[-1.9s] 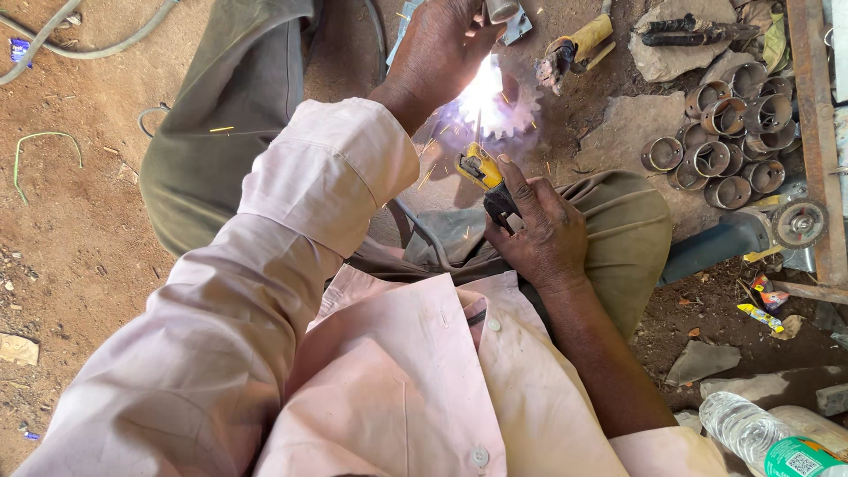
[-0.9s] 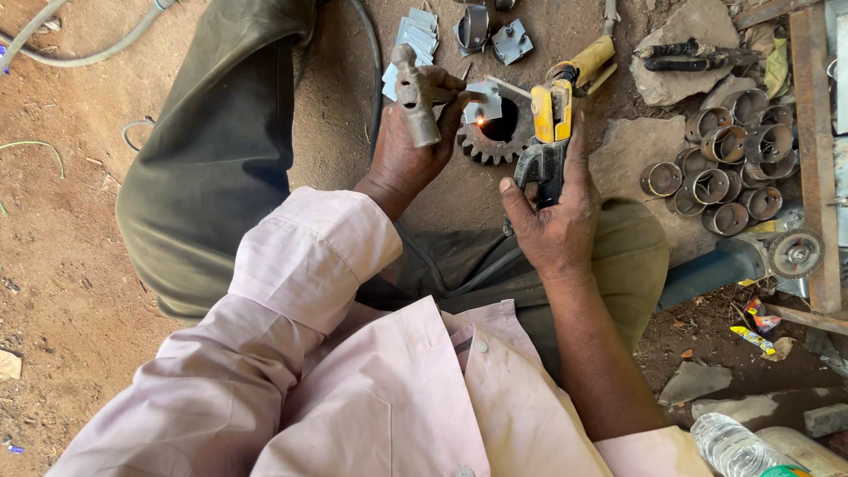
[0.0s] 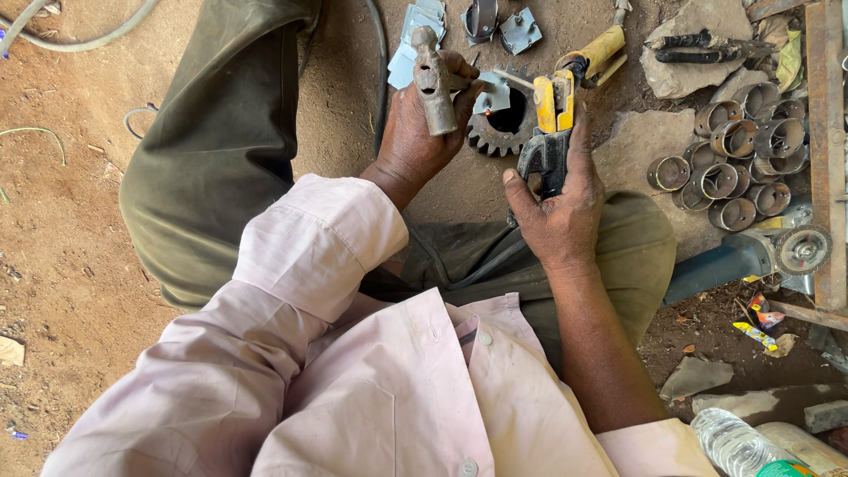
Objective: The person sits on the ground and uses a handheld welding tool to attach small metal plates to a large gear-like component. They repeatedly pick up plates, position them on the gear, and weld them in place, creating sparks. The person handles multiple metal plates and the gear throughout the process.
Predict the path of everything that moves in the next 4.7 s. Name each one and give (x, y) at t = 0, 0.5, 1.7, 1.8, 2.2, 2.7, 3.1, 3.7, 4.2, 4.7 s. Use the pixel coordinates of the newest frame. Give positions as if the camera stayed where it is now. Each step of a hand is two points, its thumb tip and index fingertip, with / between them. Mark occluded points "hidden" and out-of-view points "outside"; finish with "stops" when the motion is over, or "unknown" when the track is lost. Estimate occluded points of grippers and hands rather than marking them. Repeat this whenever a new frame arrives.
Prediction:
yellow and black welding electrode holder: (550, 130) (550, 131) (711, 237) (715, 243) (733, 264) (729, 261) (715, 261) (714, 256) (707, 264) (694, 273)
ball-peen hammer: (441, 82) (442, 80) (422, 37) (408, 49) (496, 189) (482, 208) (472, 222) stops
square metal plate with ring attached: (492, 93) (492, 93) (511, 63) (508, 55) stops
short steel pipe ring: hidden hidden hidden hidden hidden hidden hidden outside outside (522, 17)
left hand: (473, 91)/(462, 73) (472, 104)/(478, 83) (473, 44)/(468, 42) (461, 56)/(456, 43) (477, 200)/(485, 192) (649, 179)/(670, 165) outside outside outside (482, 7)/outside
right hand: (509, 173)/(584, 108) (510, 173)/(586, 99) (664, 243)/(741, 215) (671, 251)/(732, 220) (749, 270)/(708, 250) (747, 277)/(722, 244) (740, 274)/(727, 239) (737, 270)/(724, 234) (733, 273)/(719, 240) (729, 284)/(712, 249)

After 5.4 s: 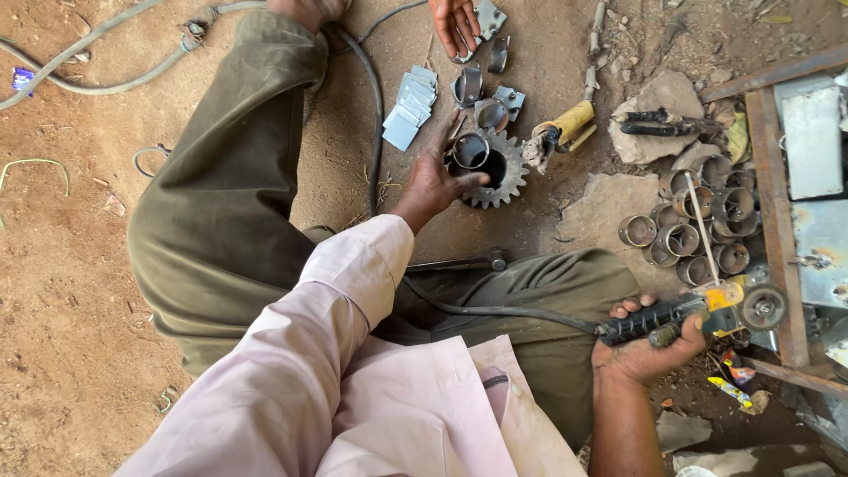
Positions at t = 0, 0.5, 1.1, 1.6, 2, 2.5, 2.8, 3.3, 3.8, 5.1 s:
yellow and black welding electrode holder: (669, 315) (669, 310) (678, 307) (681, 308) (680, 306) (680, 308) (677, 310) (676, 301) (676, 259) (572, 183)
ball-peen hammer: (462, 264) (462, 264) (462, 264) (462, 264) (462, 264) (462, 264) (462, 264) (471, 255) (427, 95) (439, 107)
small square metal plate: hidden (405, 130) (472, 134) (482, 143) (481, 143) (481, 144) (489, 137) stops
left hand: (485, 177)/(455, 112) (415, 152)/(394, 128) (474, 163)/(462, 96) (479, 169)/(478, 113) (478, 169)/(476, 113) (480, 171)/(476, 113) (483, 214)/(482, 171) (458, 258)/(468, 254) (479, 112)/(472, 106) (483, 123)/(483, 120)
right hand: (702, 321)/(681, 290) (700, 319)/(679, 291) (709, 316)/(691, 285) (712, 316)/(692, 284) (712, 313)/(691, 283) (711, 315)/(690, 284) (709, 315)/(688, 286) (705, 308)/(683, 281) (661, 267)/(683, 238) (534, 205)/(600, 164)

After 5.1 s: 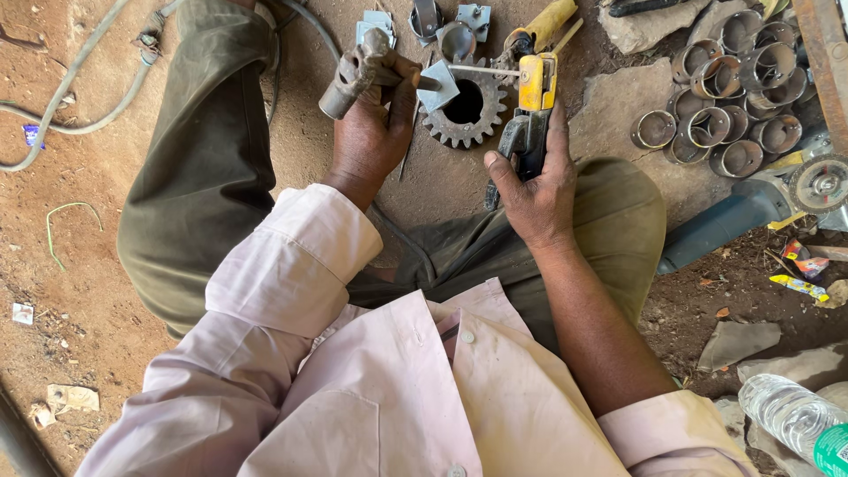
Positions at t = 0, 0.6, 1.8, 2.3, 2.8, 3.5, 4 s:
yellow and black welding electrode holder: (529, 122) (535, 121) (510, 155) (511, 154) (513, 152) (431, 210) (426, 192)
ball-peen hammer: (375, 74) (373, 74) (376, 63) (376, 62) (373, 59) (417, 53) (411, 46)
left hand: (415, 80)/(412, 77) (413, 82)/(413, 73) (418, 71)/(416, 63) (420, 69)/(415, 56) (413, 67)/(414, 46) (428, 43)/(429, 34) (431, 34)/(433, 32)
right hand: (491, 156)/(556, 93) (498, 156)/(556, 96) (475, 195)/(536, 128) (476, 194)/(536, 130) (481, 195)/(538, 124) (441, 227)/(428, 178) (446, 218)/(420, 167)

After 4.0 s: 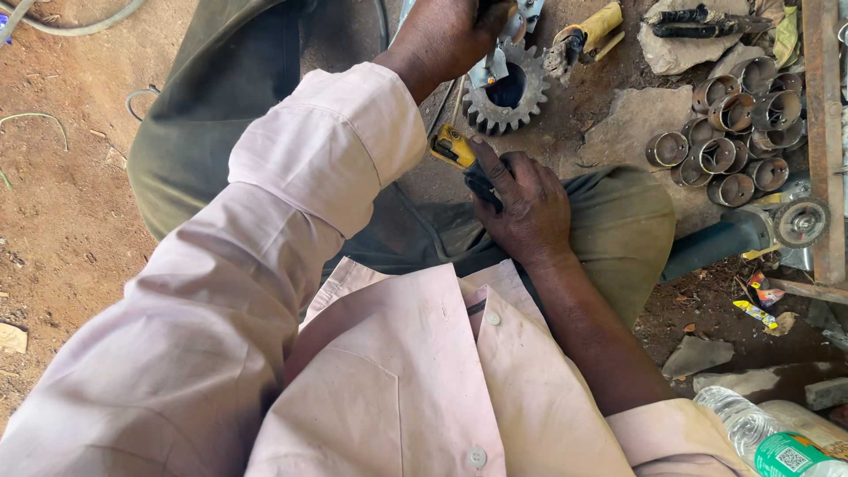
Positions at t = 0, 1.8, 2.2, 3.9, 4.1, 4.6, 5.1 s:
yellow and black welding electrode holder: (472, 167) (468, 127) (468, 128) (459, 154) (478, 187) (734, 257) (718, 244)
ball-peen hammer: (490, 13) hidden hidden hidden outside (408, 89) (474, 203)
right hand: (482, 197)/(477, 139) (475, 171)/(482, 97) (478, 169)/(485, 95) (475, 180)/(462, 124) (487, 216)/(486, 159) (725, 258)/(751, 236) (734, 241)/(733, 213)

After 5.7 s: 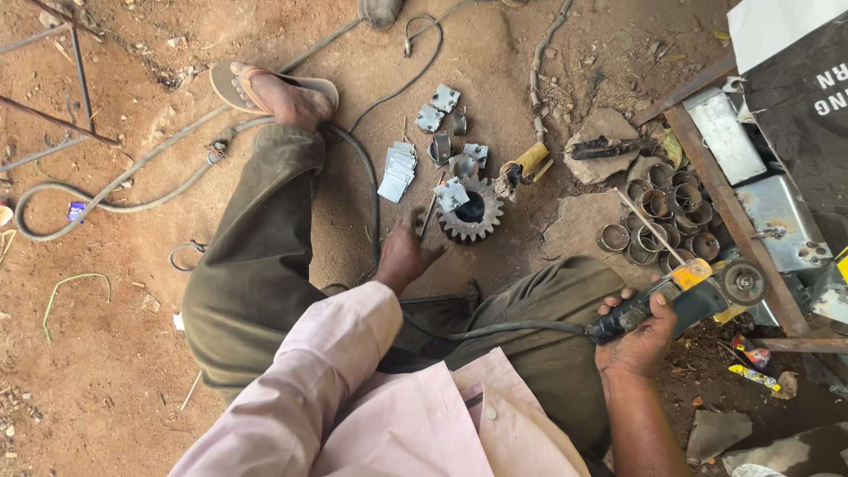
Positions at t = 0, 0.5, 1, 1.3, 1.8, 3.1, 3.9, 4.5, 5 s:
small square metal plate: (450, 195) (450, 195) (444, 190) (445, 192) (446, 189) (462, 133) hidden hidden (462, 138)
left hand: (444, 249)/(420, 209) (454, 224)/(413, 175) (453, 218)/(417, 167) (456, 221)/(432, 153) (450, 209)/(424, 180) (454, 143)/(460, 133) (492, 119)/(462, 75) (489, 81)/(509, 88) (558, 123)/(559, 126)
right hand: (661, 297)/(652, 275) (659, 298)/(649, 279) (658, 294)/(645, 277) (655, 292)/(642, 277) (658, 294)/(642, 276) (659, 292)/(641, 277) (661, 291)/(644, 273) (660, 287)/(642, 271) (658, 290)/(636, 285)

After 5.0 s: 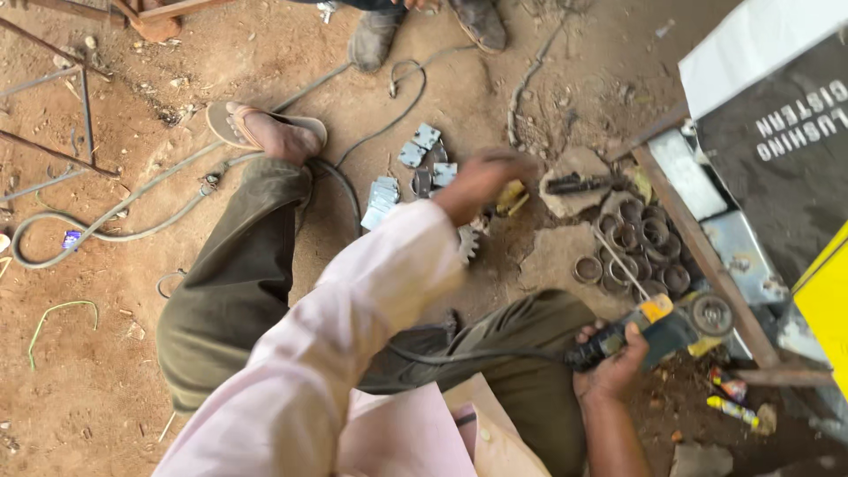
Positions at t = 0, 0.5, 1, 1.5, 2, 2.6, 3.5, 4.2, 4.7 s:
yellow and black welding electrode holder: (620, 333) (627, 332) (629, 341) (623, 343) (620, 345) (621, 339) (636, 345) (634, 334) (616, 337)
short steel pipe ring: (587, 269) (587, 269) (587, 269) (587, 269) (587, 269) (587, 269) (587, 269) (580, 244) (490, 248)
left hand: (523, 169)/(526, 170) (402, 338)/(399, 325) (405, 346)/(406, 336) (383, 217)/(398, 214) (402, 191)/(410, 193) (396, 210)/(414, 192) (572, 271)/(580, 241) (585, 264)/(578, 228) (458, 258)/(501, 235)
right hand: (635, 327)/(614, 321) (644, 331)/(627, 313) (646, 334)/(630, 317) (641, 336)/(624, 319) (637, 338)/(620, 320) (638, 332)/(620, 316) (654, 352)/(640, 322) (650, 342)/(635, 312) (637, 338)/(619, 312)

